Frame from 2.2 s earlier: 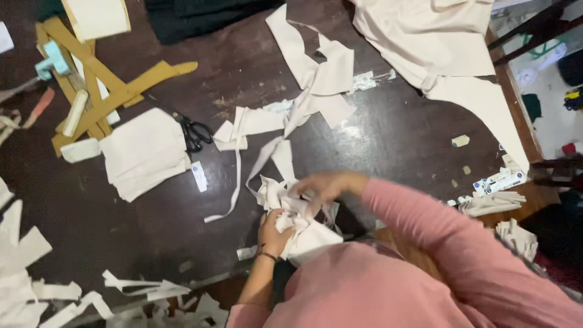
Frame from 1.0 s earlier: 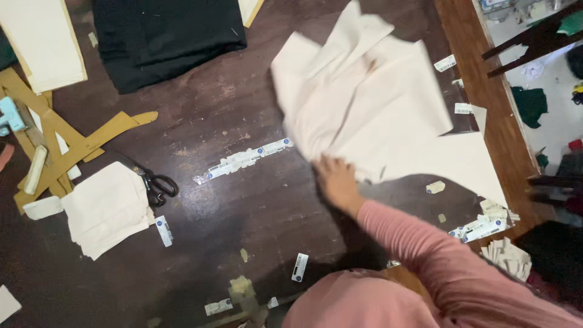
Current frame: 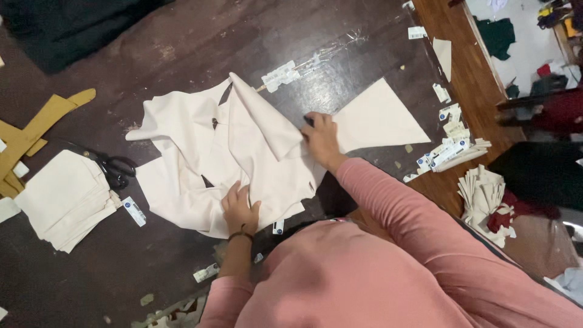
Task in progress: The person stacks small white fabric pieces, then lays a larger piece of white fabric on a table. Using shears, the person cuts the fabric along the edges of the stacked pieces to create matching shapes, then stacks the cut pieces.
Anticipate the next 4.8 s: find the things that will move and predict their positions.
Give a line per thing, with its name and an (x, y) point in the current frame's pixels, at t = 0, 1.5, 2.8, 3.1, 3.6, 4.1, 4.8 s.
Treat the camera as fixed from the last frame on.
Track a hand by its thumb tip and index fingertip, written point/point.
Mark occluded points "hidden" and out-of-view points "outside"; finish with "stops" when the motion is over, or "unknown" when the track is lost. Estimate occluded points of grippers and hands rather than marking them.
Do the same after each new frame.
large white fabric piece: (255, 155) (277, 181) (107, 210) (220, 193) (219, 199) (214, 208) (221, 234)
left hand: (260, 205)/(249, 190) (271, 199)/(249, 190) (38, 299)/(16, 266) (183, 256)/(180, 259) (168, 272)/(147, 257) (175, 254)/(175, 260) (175, 297)/(176, 291)
right hand: (302, 143)/(304, 138) (392, 77)/(395, 63) (355, 34)/(361, 21) (351, 110)/(378, 100) (331, 177)/(328, 170) (311, 210)/(308, 192) (348, 205)/(340, 199)

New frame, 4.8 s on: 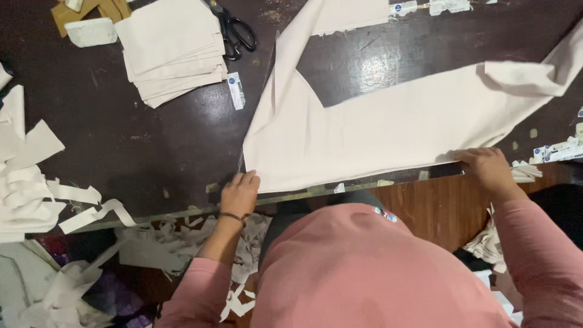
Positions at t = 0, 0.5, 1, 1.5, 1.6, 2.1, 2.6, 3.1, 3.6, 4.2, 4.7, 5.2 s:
large white fabric piece: (346, 137) (350, 134) (343, 131) (340, 132) (339, 132) (338, 134) (342, 131) (336, 130) (337, 133) (336, 134) (337, 147) (344, 114)
left hand: (251, 191)/(254, 185) (264, 162)/(266, 156) (257, 148)/(247, 163) (251, 162)/(254, 146) (249, 163)/(247, 159) (247, 150)/(240, 156) (260, 135)/(247, 130) (238, 110)/(237, 100) (254, 147)/(251, 141) (250, 166)/(251, 164) (279, 151)/(269, 123) (259, 101)/(258, 86)
right hand: (463, 162)/(453, 154) (461, 113)/(463, 116) (462, 103)/(459, 101) (455, 121)/(454, 119) (458, 124)/(460, 124) (441, 104)/(446, 105) (441, 102)/(447, 100) (443, 104)/(445, 100) (443, 107)/(448, 104) (448, 125)/(446, 123) (426, 123)/(437, 99) (428, 97)/(440, 78)

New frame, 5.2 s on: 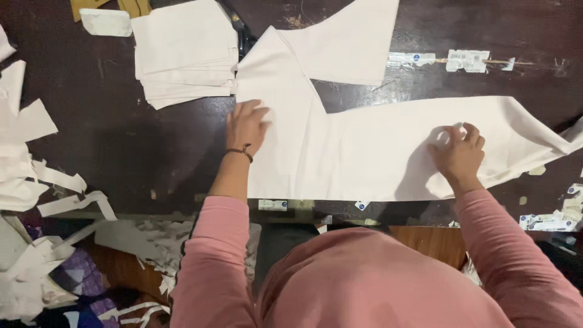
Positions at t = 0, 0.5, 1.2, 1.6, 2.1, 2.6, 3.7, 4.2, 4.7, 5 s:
large white fabric piece: (346, 150) (329, 154) (319, 143) (330, 148) (330, 148) (330, 148) (330, 148) (330, 148) (337, 155) (335, 156)
small white fabric piece: (184, 44) (187, 51) (186, 40) (252, 170) (249, 180) (280, 151) (275, 176) (273, 177) (146, 169) (151, 172)
left hand: (264, 126)/(265, 112) (199, 67)/(197, 61) (183, 65)/(181, 66) (237, 180)/(237, 170) (233, 191)/(229, 154) (251, 145)/(244, 136) (243, 167)/(231, 140) (236, 180)/(234, 155) (207, 201)/(213, 192) (240, 206)/(242, 204)
right hand: (430, 151)/(445, 135) (272, 195)/(263, 177) (257, 189)/(258, 180) (270, 167)/(282, 159) (263, 209)/(261, 207) (310, 133)/(310, 127) (313, 190)/(316, 189) (295, 196)/(300, 180) (403, 215)/(403, 198) (423, 212)/(422, 203)

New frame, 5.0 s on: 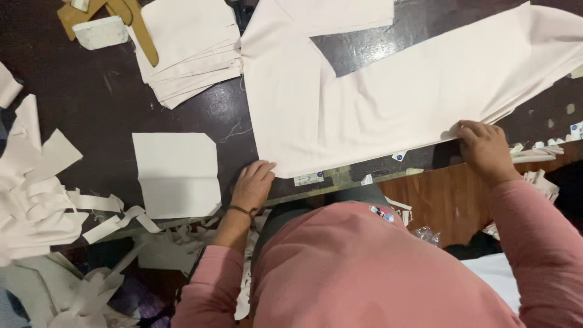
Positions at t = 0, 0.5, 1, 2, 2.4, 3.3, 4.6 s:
large white fabric piece: (355, 109) (351, 118) (347, 115) (347, 128) (351, 130) (353, 116) (353, 116)
small white fabric piece: (177, 174) (177, 174) (177, 174) (177, 174) (177, 174) (183, 168) (295, 133)
left hand: (272, 182)/(274, 180) (269, 135)/(261, 133) (255, 128)/(253, 134) (260, 137)/(257, 145) (273, 140)/(263, 131) (188, 180)/(186, 179) (265, 161)/(258, 161)
right hand: (462, 143)/(458, 135) (467, 96)/(472, 98) (456, 75)/(467, 75) (460, 88)/(466, 90) (415, 105)/(419, 93) (272, 187)/(274, 185) (329, 137)/(332, 136)

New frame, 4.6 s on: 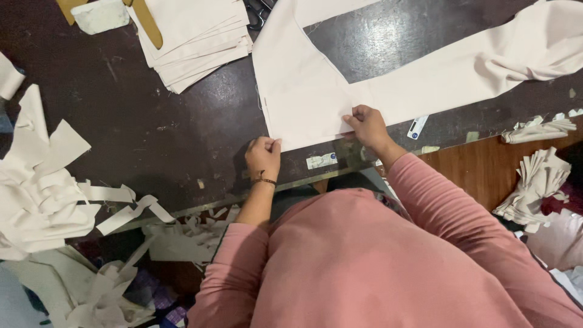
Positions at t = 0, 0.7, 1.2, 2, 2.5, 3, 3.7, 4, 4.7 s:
left hand: (279, 147)/(273, 148) (281, 155)/(273, 154) (281, 156)/(273, 154) (280, 157)/(269, 152) (280, 157)/(269, 151) (281, 158)/(272, 154) (275, 151)/(270, 149) (268, 113)/(268, 107) (267, 116)/(265, 113)
right hand: (345, 119)/(348, 119) (352, 123)/(357, 120) (353, 124)/(357, 121) (353, 126)/(357, 122) (352, 126)/(357, 123) (351, 127)/(357, 125) (356, 119)/(362, 117) (364, 91)/(364, 85) (363, 89)/(361, 85)

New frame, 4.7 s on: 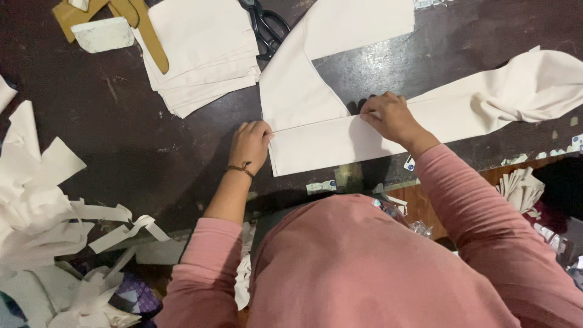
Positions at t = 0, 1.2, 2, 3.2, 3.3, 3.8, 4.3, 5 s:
black shears: (264, 26) (264, 26) (264, 26) (264, 26) (264, 26) (264, 26) (259, 16) (269, 106)
left hand: (271, 144)/(270, 141) (283, 180)/(280, 179) (282, 178)/(279, 179) (284, 181)/(282, 181) (284, 181)/(282, 181) (285, 182)/(282, 182) outside (252, 88)/(267, 82)
right hand: (366, 124)/(365, 120) (352, 167)/(356, 168) (355, 167)/(356, 166) (355, 170)/(358, 169) (355, 170)/(357, 170) (353, 171)/(357, 170) (356, 169)/(357, 167) (355, 160)/(349, 153)

